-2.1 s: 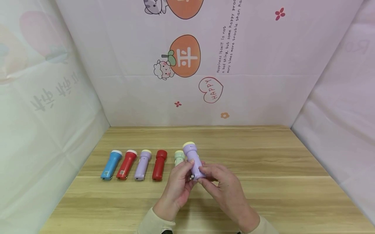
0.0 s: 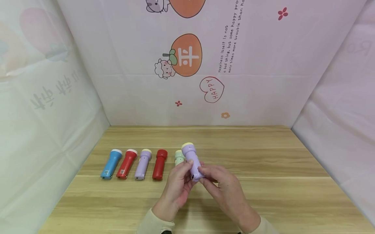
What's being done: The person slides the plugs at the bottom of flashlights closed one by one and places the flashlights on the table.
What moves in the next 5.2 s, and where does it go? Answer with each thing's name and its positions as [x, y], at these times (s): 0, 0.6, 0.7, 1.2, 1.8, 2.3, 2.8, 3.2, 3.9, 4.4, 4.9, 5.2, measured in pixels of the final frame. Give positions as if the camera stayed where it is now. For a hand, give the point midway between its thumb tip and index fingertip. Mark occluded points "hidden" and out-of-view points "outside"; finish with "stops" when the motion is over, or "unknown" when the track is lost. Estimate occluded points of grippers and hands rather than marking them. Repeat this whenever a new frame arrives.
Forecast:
left hand: [198, 161] [199, 160] [199, 161] [200, 160] [202, 159] [202, 160] [204, 165] [205, 168] stops
right hand: [203, 176] [204, 175] [204, 175] [205, 175] [207, 175] [214, 169] [219, 171] [220, 173] [220, 174] [222, 176] stops

